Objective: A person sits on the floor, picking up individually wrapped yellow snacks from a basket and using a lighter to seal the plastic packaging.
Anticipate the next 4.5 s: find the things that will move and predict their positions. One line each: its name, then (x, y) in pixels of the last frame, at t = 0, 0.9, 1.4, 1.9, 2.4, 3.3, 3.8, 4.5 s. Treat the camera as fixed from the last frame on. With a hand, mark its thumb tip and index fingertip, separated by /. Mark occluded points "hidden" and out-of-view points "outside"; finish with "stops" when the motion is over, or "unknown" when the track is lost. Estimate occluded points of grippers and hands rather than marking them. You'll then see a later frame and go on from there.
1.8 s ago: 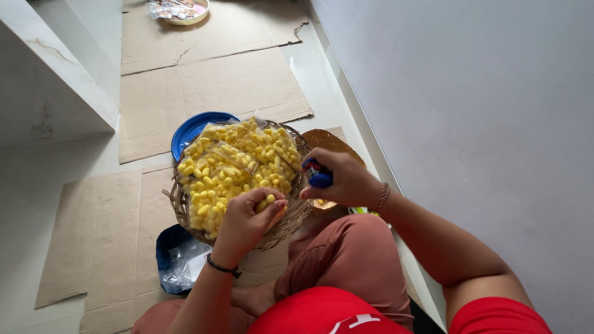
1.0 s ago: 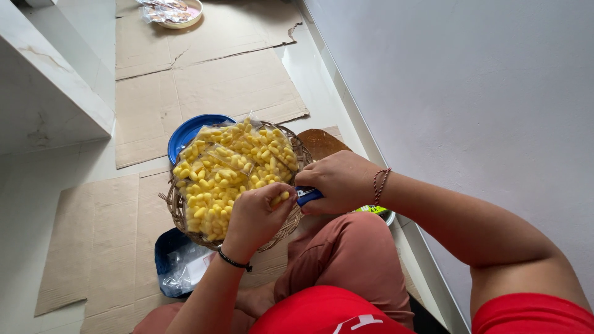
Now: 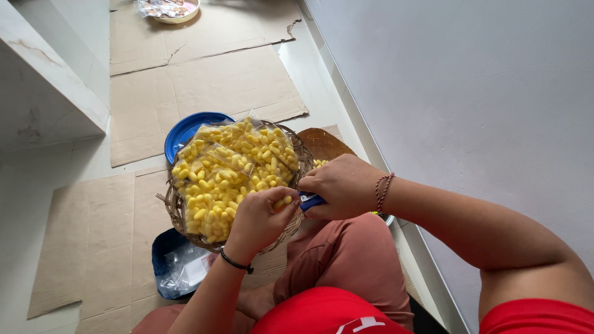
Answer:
blue stapler: (311, 200) (310, 206) (309, 212) (322, 174) (323, 187) (327, 229) (329, 231) (332, 232)
small clear packet of yellow snacks: (283, 202) (286, 210) (286, 215) (283, 201) (298, 211) (298, 246) (303, 248) (311, 252)
left hand: (295, 205)/(299, 196) (308, 220)/(298, 194) (301, 220)/(299, 203) (298, 201)/(296, 189) (304, 204)/(306, 200) (308, 244)/(311, 235) (310, 243)/(313, 237) (311, 247)/(314, 240)
right hand: (311, 216)/(313, 196) (315, 217)/(312, 198) (310, 219)/(313, 203) (315, 197)/(314, 167) (303, 206)/(306, 185) (315, 244)/(315, 224) (318, 245)/(316, 228) (320, 247)/(320, 230)

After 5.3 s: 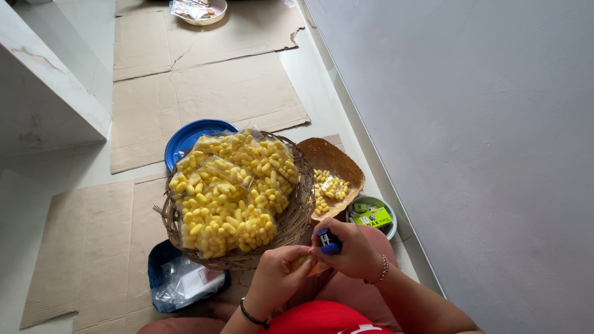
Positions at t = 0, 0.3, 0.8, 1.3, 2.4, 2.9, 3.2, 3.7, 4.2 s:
blue stapler: (329, 241) (330, 239) (329, 207) (311, 214) (309, 226) (308, 229) (304, 231) (291, 244) (281, 233)
small clear packet of yellow snacks: (304, 264) (303, 262) (279, 239) (280, 223) (292, 227) (294, 230) (286, 232) (231, 218) (249, 207)
left hand: (310, 264)/(313, 254) (309, 261)/(311, 252) (285, 233)/(288, 228) (293, 219)/(293, 212) (321, 243)/(298, 208) (319, 241)/(300, 222) (292, 241)/(290, 222) (243, 226)/(229, 202) (260, 216)/(247, 204)
right hand: (314, 256)/(317, 240) (317, 257)/(319, 238) (315, 232)/(320, 204) (307, 239)/(302, 202) (308, 233)/(296, 212) (305, 231)/(301, 214) (299, 241)/(298, 220) (290, 252)/(270, 237) (289, 246)/(269, 223)

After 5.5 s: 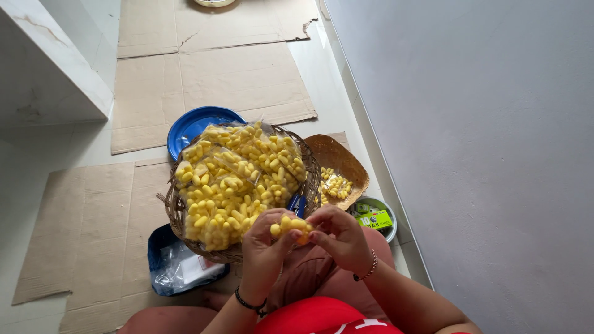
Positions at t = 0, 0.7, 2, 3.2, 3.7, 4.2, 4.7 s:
small clear packet of yellow snacks: (292, 228) (297, 224) (304, 219) (360, 171) (338, 187) (333, 184) hidden
left hand: (300, 235)/(295, 223) (301, 235)/(292, 200) (310, 232)/(300, 210) (266, 233)/(262, 215) (243, 243)/(228, 214) (230, 232)/(176, 206) (233, 245)/(199, 212)
right hand: (311, 238)/(311, 224) (305, 241)/(312, 209) (300, 236)/(314, 223) (361, 176)/(361, 167) (336, 194)/(349, 180) (347, 188)/(352, 174) (251, 149)/(240, 145)

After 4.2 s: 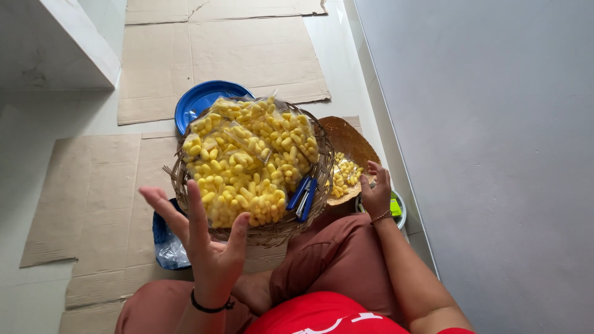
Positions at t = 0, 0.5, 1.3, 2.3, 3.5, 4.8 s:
small clear packet of yellow snacks: (246, 141) (246, 141) (265, 164) (324, 209) (319, 219) (316, 222)
left hand: (246, 214)/(193, 185) (247, 228)/(215, 193) (302, 207)/(243, 153) (333, 223)/(327, 195) (323, 235)/(329, 214) (328, 232)/(318, 211)
right hand: (362, 177)/(368, 163) (268, 131)/(257, 126) (273, 166)/(280, 166) (329, 221)/(321, 210) (324, 228)/(318, 221) (332, 229)/(335, 224)

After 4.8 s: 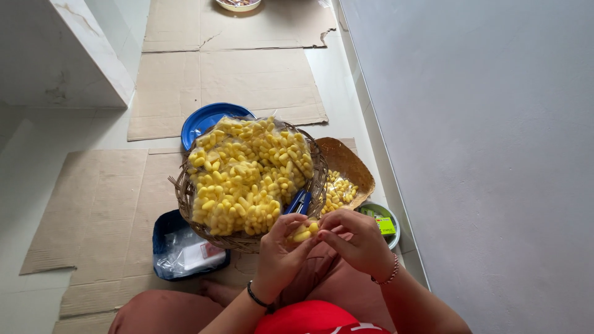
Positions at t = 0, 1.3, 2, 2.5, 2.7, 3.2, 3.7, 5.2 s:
blue stapler: (299, 204) (299, 204) (299, 204) (299, 204) (299, 204) (299, 204) (294, 218) (348, 229)
small clear packet of yellow snacks: (305, 231) (309, 242) (301, 246) (293, 242) (297, 240) (269, 251) (247, 251) (263, 241)
left hand: (317, 241)/(308, 221) (301, 236)/(304, 231) (306, 242)/(306, 234) (308, 242)/(302, 236) (312, 247)/(310, 236) (285, 256)/(284, 250) (263, 253)/(262, 248) (277, 245)/(275, 240)
right hand: (321, 238)/(323, 232) (320, 234)/(322, 229) (314, 238)/(318, 236) (313, 237)/(311, 233) (314, 235)/(312, 232) (323, 239)/(321, 228) (315, 215)/(292, 203) (345, 235)/(336, 220)

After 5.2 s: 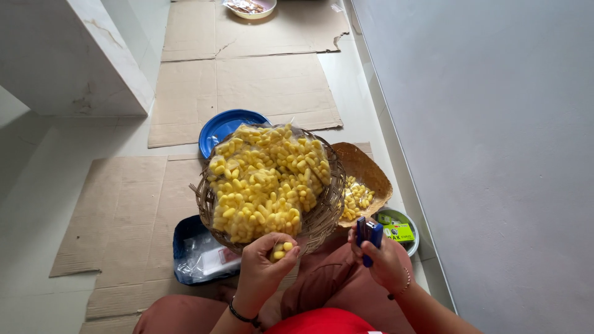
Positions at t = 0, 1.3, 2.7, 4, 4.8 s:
blue stapler: (368, 238) (341, 238) (341, 196) (348, 213) (338, 214)
small clear packet of yellow snacks: (282, 250) (307, 249) (305, 212) (307, 214) (311, 214)
left hand: (296, 253)/(295, 248) (320, 254)/(317, 249) (322, 221)/(311, 206) (323, 216)/(319, 212) (324, 214)/(320, 212)
right hand: (364, 243)/(354, 227) (327, 249)/(329, 233) (321, 209)/(326, 188) (341, 236)/(344, 201) (338, 230)/(341, 206)

